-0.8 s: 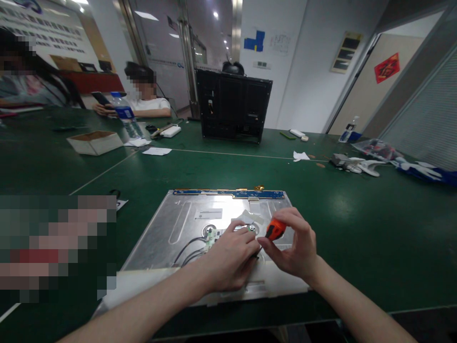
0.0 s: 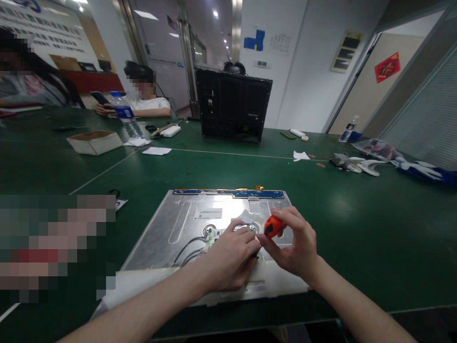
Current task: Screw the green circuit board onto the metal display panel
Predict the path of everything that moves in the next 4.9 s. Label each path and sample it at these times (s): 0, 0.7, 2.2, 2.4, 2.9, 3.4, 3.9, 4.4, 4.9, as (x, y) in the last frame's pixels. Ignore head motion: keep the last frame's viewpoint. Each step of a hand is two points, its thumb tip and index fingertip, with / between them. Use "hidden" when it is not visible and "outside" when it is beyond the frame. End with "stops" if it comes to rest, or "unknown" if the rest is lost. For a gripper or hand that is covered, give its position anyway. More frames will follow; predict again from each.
right hand: (263, 233)/(269, 213) (264, 231)/(267, 210) (270, 234)/(269, 208) (263, 234)/(272, 213) (267, 232)/(267, 210) (264, 233)/(267, 207) (261, 234)/(269, 209) (270, 237)/(271, 204) (267, 233)/(271, 201)

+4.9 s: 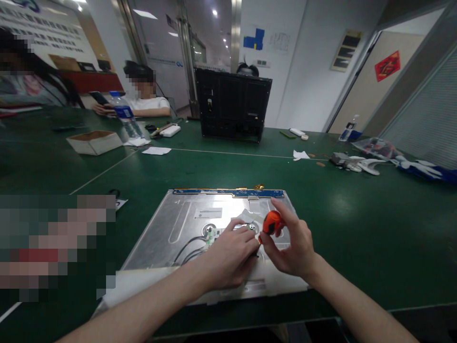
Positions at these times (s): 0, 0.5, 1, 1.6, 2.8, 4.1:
right hand: (266, 232)/(270, 200) (260, 233)/(266, 202) (262, 235)/(270, 209) (267, 232)/(265, 205) (265, 231)/(265, 204) (270, 233)/(279, 207)

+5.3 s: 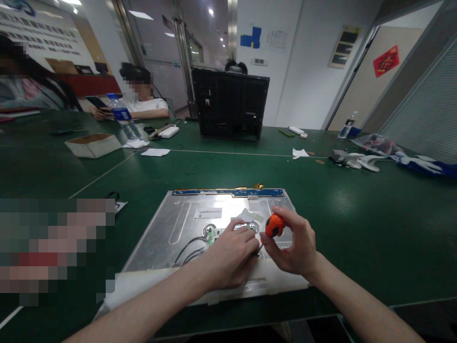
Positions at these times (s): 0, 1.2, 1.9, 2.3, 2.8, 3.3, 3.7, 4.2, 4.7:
orange-handled screwdriver: (273, 227) (280, 227) (282, 207) (289, 244) (296, 247) (318, 228) (328, 219) (347, 211) hidden
metal display panel: (218, 243) (218, 243) (218, 243) (228, 242) (230, 241) (283, 236) (307, 232) (330, 225) hidden
green circuit board: (227, 239) (227, 239) (227, 239) (227, 239) (227, 239) (288, 238) (312, 233) (334, 227) hidden
left hand: (254, 256)/(258, 256) (252, 258)/(257, 257) (207, 211)/(207, 202) (159, 250)/(160, 231) (160, 246)/(164, 228) (220, 265)/(216, 224) (258, 263)/(244, 222) (286, 251)/(269, 214) unknown
right hand: (267, 233)/(270, 210) (269, 233)/(281, 208) (280, 211)/(272, 202) (286, 243)/(277, 234) (293, 247)/(283, 236) (309, 223)/(309, 222) (322, 217)/(320, 219) (342, 210)/(341, 214) unknown

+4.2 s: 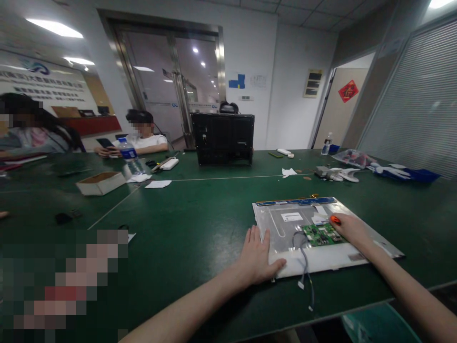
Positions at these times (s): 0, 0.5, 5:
green circuit board: (323, 234) hidden (241, 280)

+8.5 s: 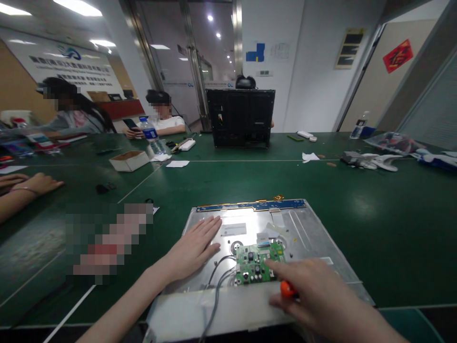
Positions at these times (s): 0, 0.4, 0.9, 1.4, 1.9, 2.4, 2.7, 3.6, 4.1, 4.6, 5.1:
orange-handled screwdriver: (288, 289) (295, 243) (283, 238) (286, 236) (292, 234) (289, 231) (284, 235) (234, 220) (264, 223) (244, 225) (294, 251)
green circuit board: (258, 263) (258, 263) (258, 263) (258, 263) (258, 263) (258, 263) (258, 263) (258, 263) (258, 263) (258, 263) (249, 261)
left hand: (221, 245)/(223, 222) (205, 240)/(212, 225) (208, 256)/(219, 241) (206, 260)/(218, 242) (219, 243)/(224, 245) (222, 225)/(225, 228) (221, 227)/(225, 229) (223, 232)/(226, 231) (224, 232)/(227, 230) (221, 230)/(223, 228) (214, 266)/(232, 256)
right hand: (274, 302)/(266, 272) (288, 262)/(279, 228) (277, 257)/(273, 238) (281, 243)/(278, 244) (289, 243)/(283, 241) (285, 240)/(279, 240) (282, 241)/(281, 247) (238, 228)/(233, 230) (261, 229)/(259, 231) (240, 228)/(238, 226) (276, 261)/(265, 254)

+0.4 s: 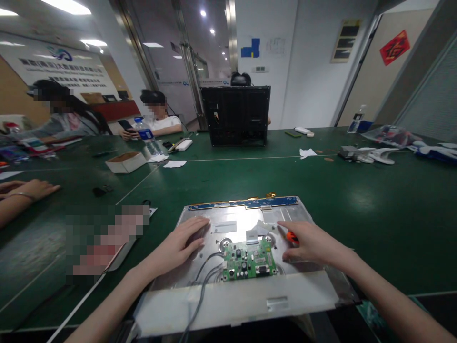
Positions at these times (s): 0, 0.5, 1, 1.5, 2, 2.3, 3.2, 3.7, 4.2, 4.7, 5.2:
orange-handled screwdriver: (292, 238) (281, 234) (284, 232) (289, 230) (286, 226) (281, 231) (231, 218) (262, 220) (242, 222) (291, 246) (281, 253)
green circuit board: (248, 260) (248, 260) (248, 260) (248, 260) (248, 260) (248, 260) (248, 260) (248, 260) (248, 260) (246, 258) (244, 245)
left hand: (203, 238)/(210, 223) (206, 254)/(217, 239) (204, 258)/(216, 240) (217, 241)/(222, 243) (220, 224)/(223, 227) (219, 225)/(223, 228) (221, 230)/(224, 229) (222, 230)/(225, 228) (219, 228)/(221, 227) (212, 263)/(229, 253) (207, 253)/(227, 244)
right hand: (285, 257)/(276, 224) (275, 253)/(271, 234) (278, 239)/(276, 240) (287, 238)/(281, 236) (282, 236)/(277, 236) (279, 237)/(279, 243) (236, 226)/(230, 228) (259, 225)/(257, 228) (238, 225)/(236, 224) (274, 257)/(263, 250) (271, 251)/(266, 249)

